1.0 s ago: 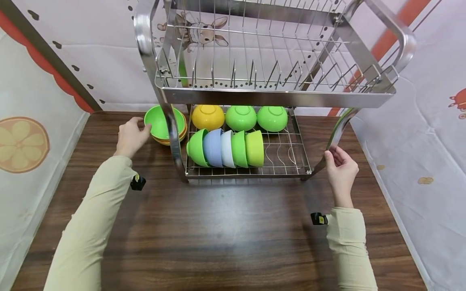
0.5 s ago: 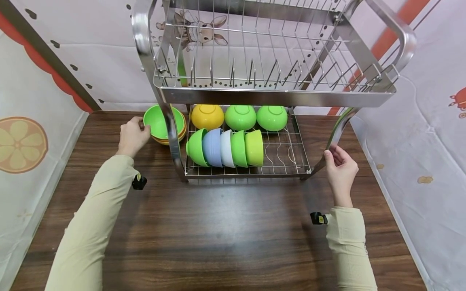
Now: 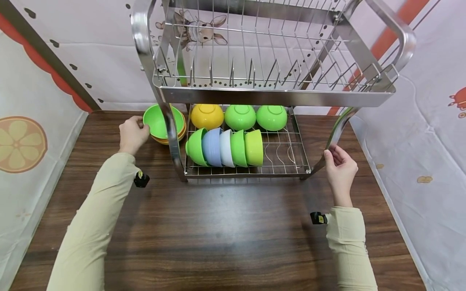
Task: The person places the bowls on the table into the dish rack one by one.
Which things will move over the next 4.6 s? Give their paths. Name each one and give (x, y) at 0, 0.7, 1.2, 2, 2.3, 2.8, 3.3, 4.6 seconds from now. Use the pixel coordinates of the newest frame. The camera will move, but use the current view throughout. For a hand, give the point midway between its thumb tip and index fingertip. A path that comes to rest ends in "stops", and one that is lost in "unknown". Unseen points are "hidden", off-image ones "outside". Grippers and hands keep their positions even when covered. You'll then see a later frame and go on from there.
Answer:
green plastic bowl: (162, 121) (155, 121) (141, 137) (134, 170) (140, 180) (157, 200) (180, 201) (213, 190)
left hand: (139, 120) (129, 117) (116, 128) (114, 154) (120, 163) (141, 181) (159, 185) (188, 179)
right hand: (327, 147) (327, 147) (327, 147) (327, 146) (327, 147) (327, 146) (327, 146) (308, 151)

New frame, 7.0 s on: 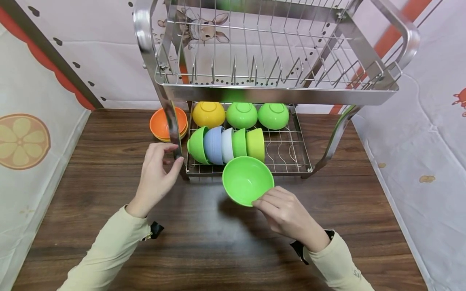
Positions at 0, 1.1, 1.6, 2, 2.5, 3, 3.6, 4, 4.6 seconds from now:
green plastic bowl: (248, 181) (285, 156) (287, 147) (283, 145) (277, 146) (273, 146) (270, 146) stops
right hand: (253, 206) (296, 173) (297, 159) (292, 153) (283, 152) (277, 153) (270, 154) stops

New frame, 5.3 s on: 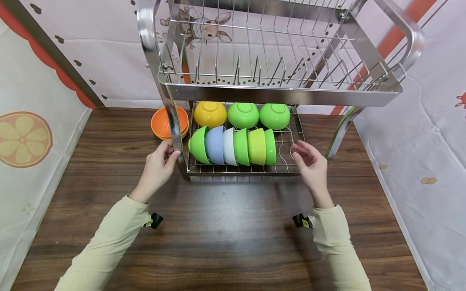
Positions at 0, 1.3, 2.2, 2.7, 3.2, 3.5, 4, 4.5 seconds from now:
left hand: (175, 148) (174, 149) (166, 139) (146, 122) (149, 126) (148, 126) (148, 126) (145, 122)
right hand: (294, 148) (332, 142) stops

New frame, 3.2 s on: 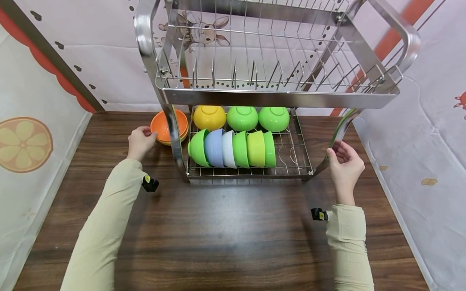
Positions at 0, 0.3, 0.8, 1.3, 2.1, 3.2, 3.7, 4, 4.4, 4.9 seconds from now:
orange plastic bowl: (169, 125) (169, 126) (169, 125) (167, 126) (148, 131) (141, 175) (158, 195) (172, 197) (191, 199) (208, 198)
left hand: (148, 130) (148, 129) (148, 130) (144, 126) (122, 124) (123, 159) (143, 177) (155, 181) (173, 185) (189, 185)

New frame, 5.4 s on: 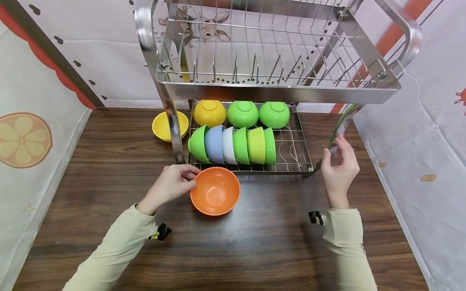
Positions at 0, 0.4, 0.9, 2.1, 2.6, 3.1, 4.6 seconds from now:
orange plastic bowl: (215, 191) (222, 188) (227, 187) (243, 186) (271, 173) (292, 161) (292, 146)
left hand: (194, 179) (201, 177) (206, 175) (198, 161) (170, 147) stops
right hand: (327, 143) (267, 175) (231, 209) (243, 210) (267, 198) (290, 186) (300, 149)

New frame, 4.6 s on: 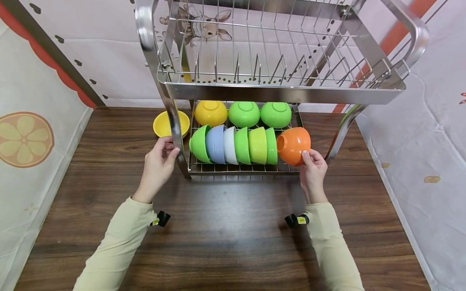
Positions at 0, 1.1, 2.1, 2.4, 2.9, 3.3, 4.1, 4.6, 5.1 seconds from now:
orange plastic bowl: (294, 146) (287, 146) stops
left hand: (172, 145) (173, 144) (173, 145) (173, 145) (173, 145) (173, 145) (170, 143) (152, 123) (151, 127)
right hand: (302, 150) (289, 150) (286, 154) (295, 150) (338, 141) stops

